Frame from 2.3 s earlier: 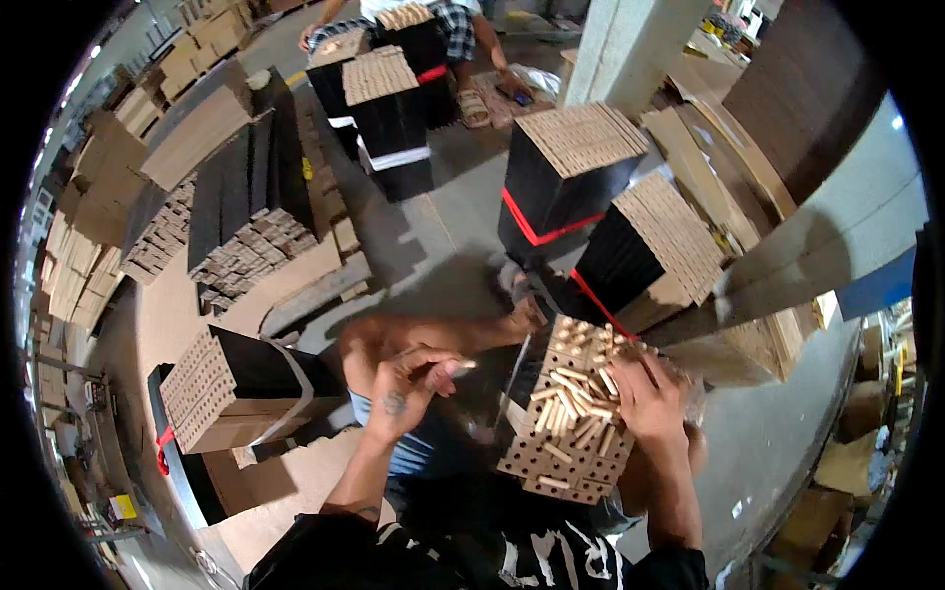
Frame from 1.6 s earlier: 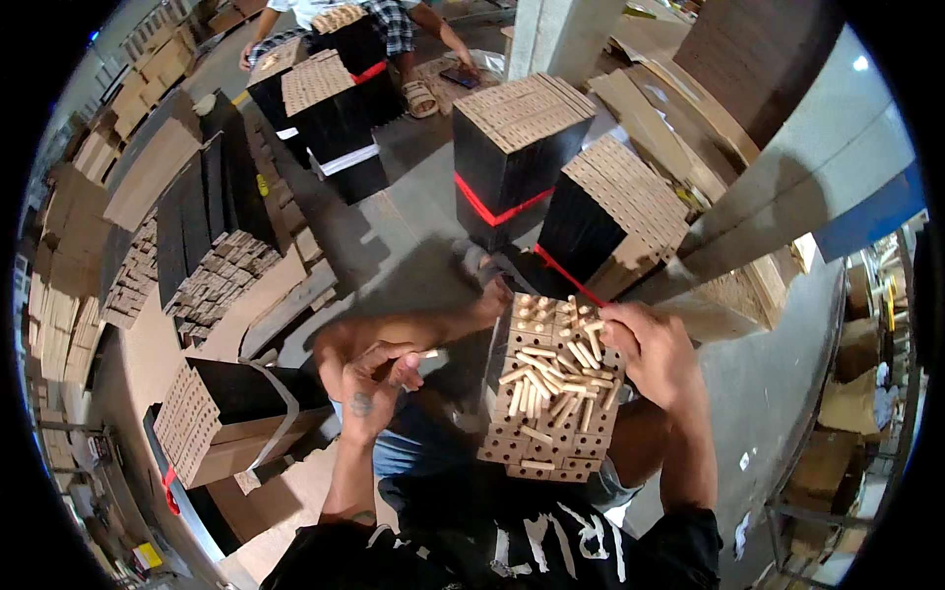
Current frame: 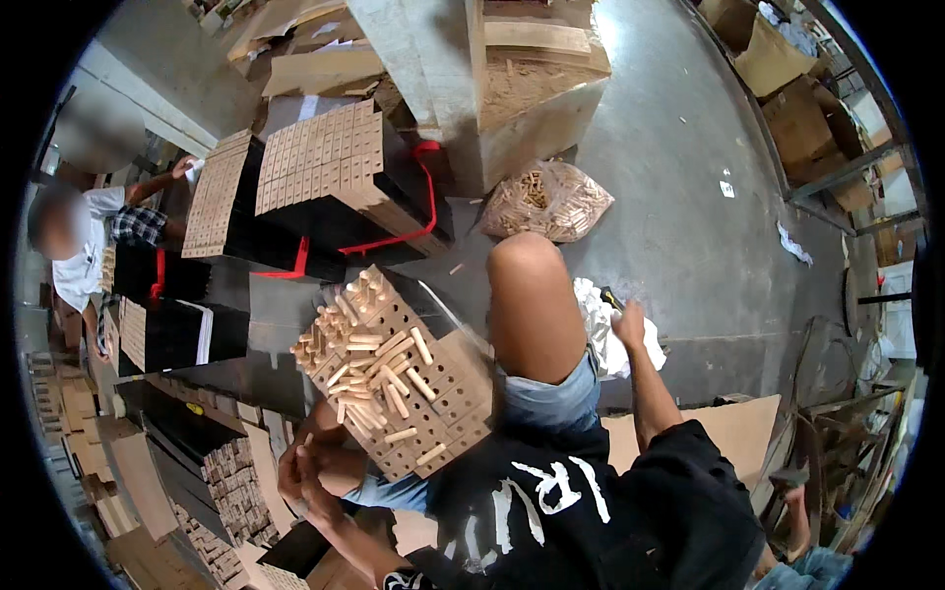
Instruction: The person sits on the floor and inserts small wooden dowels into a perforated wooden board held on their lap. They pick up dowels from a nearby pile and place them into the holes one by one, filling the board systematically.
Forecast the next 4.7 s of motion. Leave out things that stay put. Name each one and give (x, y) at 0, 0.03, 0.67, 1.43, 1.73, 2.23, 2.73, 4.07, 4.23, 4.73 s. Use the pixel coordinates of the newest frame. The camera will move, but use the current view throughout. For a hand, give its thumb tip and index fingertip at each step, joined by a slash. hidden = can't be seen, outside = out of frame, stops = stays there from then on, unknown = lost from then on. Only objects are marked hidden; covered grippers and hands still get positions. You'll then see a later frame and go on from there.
hammer with black and yellow handle: (613, 299) (605, 305) (615, 288) (663, 185) hidden (117, 352) (141, 329) hidden hidden hidden
small wooden dowel: (309, 440) (301, 439) (305, 447) (310, 457) (314, 528) (328, 526) (330, 521) hidden hidden (338, 303)
left hand: (295, 449)/(299, 444) (293, 450)/(297, 444) (313, 446)/(311, 441) (305, 470)/(307, 466) (307, 536)/(312, 531) (325, 534)/(333, 530) (328, 531)/(336, 525) (300, 437)/(306, 433) (296, 426)/(297, 424) (346, 305)/(337, 297)
right hand: (609, 315)/(620, 303) (606, 331)/(617, 317) (604, 299)/(610, 295) (585, 165)/(593, 109) unknown

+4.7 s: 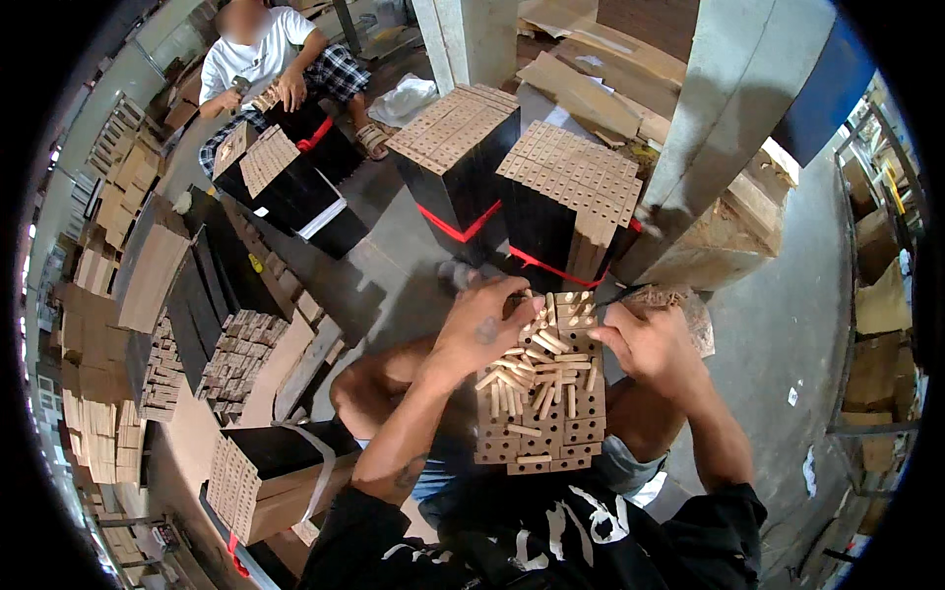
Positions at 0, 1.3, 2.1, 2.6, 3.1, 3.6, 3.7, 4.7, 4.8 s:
left hand: (539, 302)/(525, 289) (532, 328)/(538, 307) (475, 341)/(476, 327) (478, 360)/(490, 335) (488, 345)/(487, 298) (463, 335)/(475, 314) (452, 346)/(462, 328) (362, 379)/(373, 368) (365, 382)/(375, 370)
right hand: (599, 331)/(620, 330) (566, 313)/(559, 297) (517, 333)/(513, 326) (530, 356)/(505, 338) (537, 365)/(507, 345) (557, 331)/(547, 312) (554, 338)/(544, 319) (556, 338)/(555, 330) (549, 330)/(555, 327)

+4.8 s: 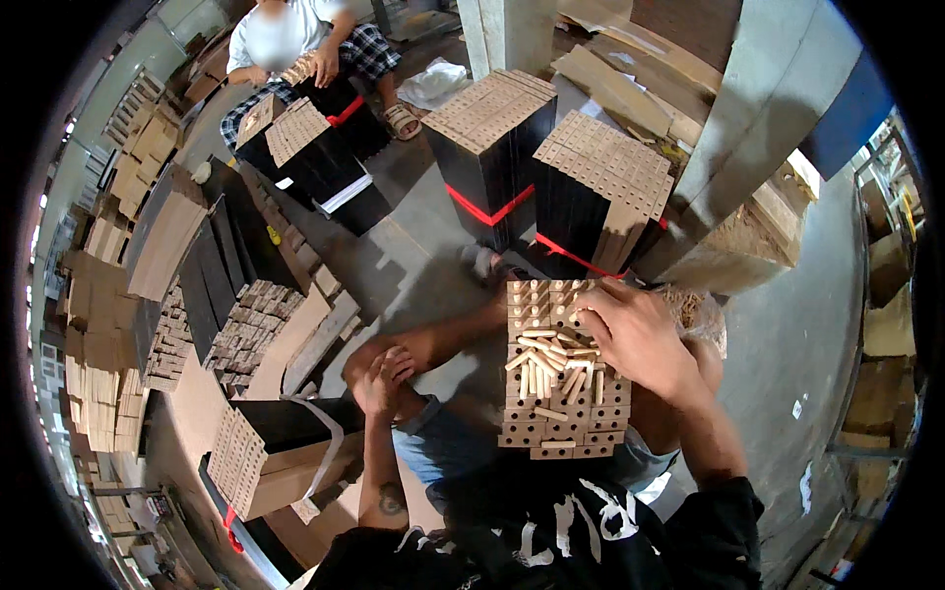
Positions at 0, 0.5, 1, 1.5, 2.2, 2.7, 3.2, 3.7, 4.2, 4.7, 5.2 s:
left hand: (382, 359)/(393, 347) (369, 365)/(392, 349) (391, 358)/(401, 348) (394, 358)/(404, 349) (397, 363)/(404, 350) (385, 355)/(396, 344) (390, 354)/(400, 345) (398, 360)/(404, 349) stops
right hand: (585, 315)/(590, 312) (555, 347)/(550, 325) (600, 320)/(609, 314) (593, 333)/(590, 324) (607, 355)/(591, 319) (601, 353)/(587, 325) (621, 351)/(597, 329) (629, 333)/(630, 307) (629, 333)/(626, 319) (634, 343)/(620, 312) (653, 348)/(629, 318)

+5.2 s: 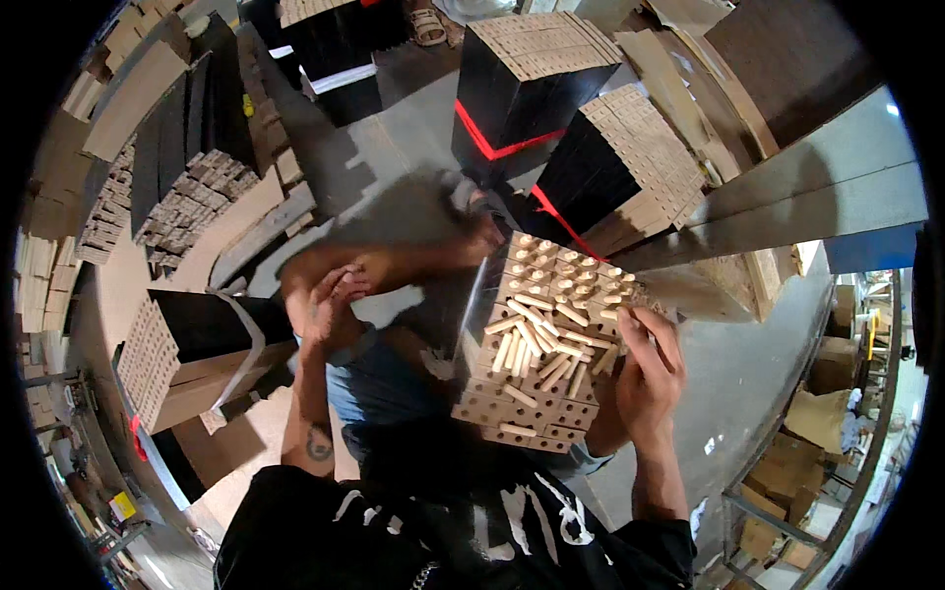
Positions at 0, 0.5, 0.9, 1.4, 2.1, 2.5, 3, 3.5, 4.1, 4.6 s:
left hand: (347, 279)/(356, 268) (348, 279)/(356, 269) (336, 280)/(340, 267) (328, 275)/(341, 261) (332, 277)/(343, 264) (323, 280)/(338, 264) (333, 276)/(342, 265) (341, 281)/(353, 266) (358, 278)/(368, 267) (341, 284)/(348, 269)
right hand: (633, 353)/(625, 316) (628, 336)/(618, 309) (592, 319)/(590, 260) (632, 335)/(637, 323) (628, 341)/(640, 334) (601, 338)/(612, 326) (604, 347)/(605, 313) (612, 337)/(621, 331) (609, 402)/(600, 377) (618, 367)/(626, 341)

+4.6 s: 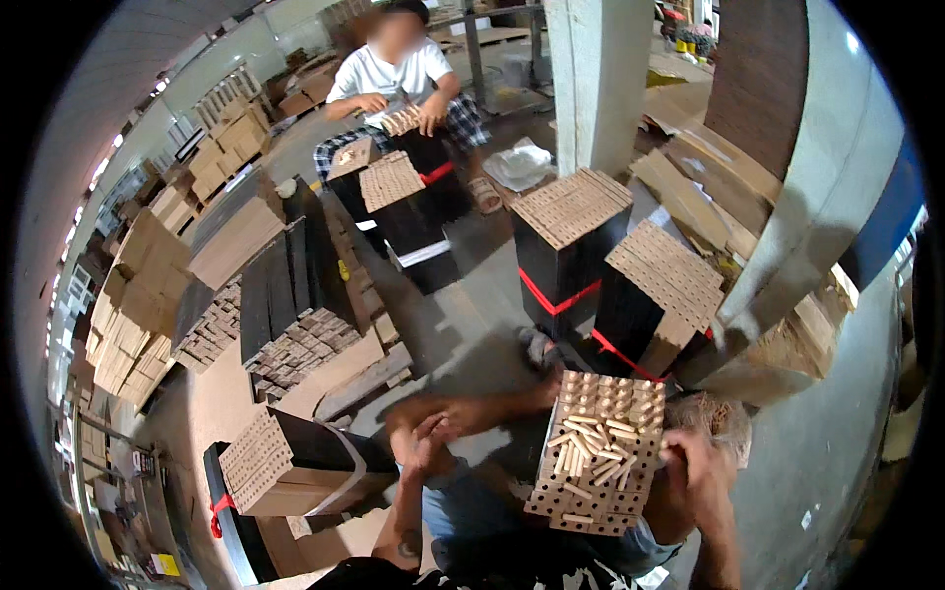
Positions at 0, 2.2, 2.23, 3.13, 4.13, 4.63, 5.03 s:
left hand: (440, 425)/(446, 414) (443, 419)/(453, 412) (444, 419)/(452, 412) (510, 551)/(523, 545) (550, 429)/(549, 421) (536, 414)/(538, 412) (562, 427)/(573, 408)
right hand: (664, 459)/(665, 435) (634, 433)/(633, 423) (635, 436)/(633, 424) (643, 445)/(635, 435) (627, 429)/(636, 422) (618, 455)/(619, 433) (637, 426)/(639, 414)

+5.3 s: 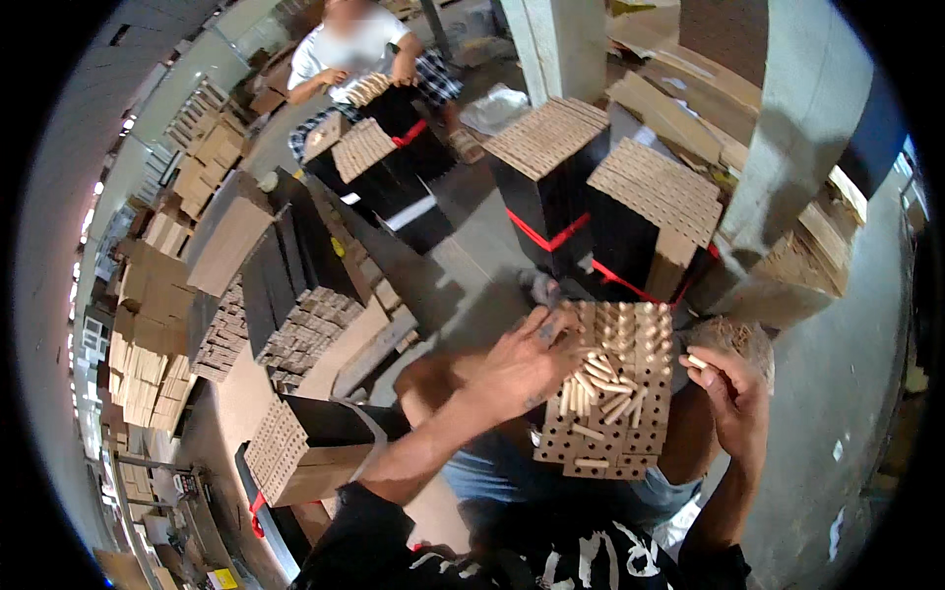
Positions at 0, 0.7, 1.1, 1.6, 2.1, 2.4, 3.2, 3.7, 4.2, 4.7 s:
small wooden dowel: hidden (562, 347) (551, 348) (559, 384) (527, 381) (491, 379) (501, 382) (509, 384) (538, 386) (568, 357)
small wooden dowel: hidden hidden hidden hidden hidden hidden hidden hidden (658, 372) (679, 349)
left hand: (570, 372)/(571, 354) (547, 358)/(549, 346) (542, 358)/(547, 357) (545, 400)/(554, 393) (524, 394)/(531, 380) (492, 392)/(497, 378) (487, 391)/(500, 381) (496, 392)/(506, 385) (516, 389)/(525, 382) (546, 361)/(552, 352)
right hand: (703, 369)/(698, 358) (653, 375)/(655, 361) (659, 382)/(657, 370) (628, 394)/(633, 375) (607, 363)/(609, 341) (589, 358)/(594, 350) (610, 373)/(584, 350) (621, 349)/(605, 331) (664, 352)/(650, 351) (663, 364)/(665, 343)

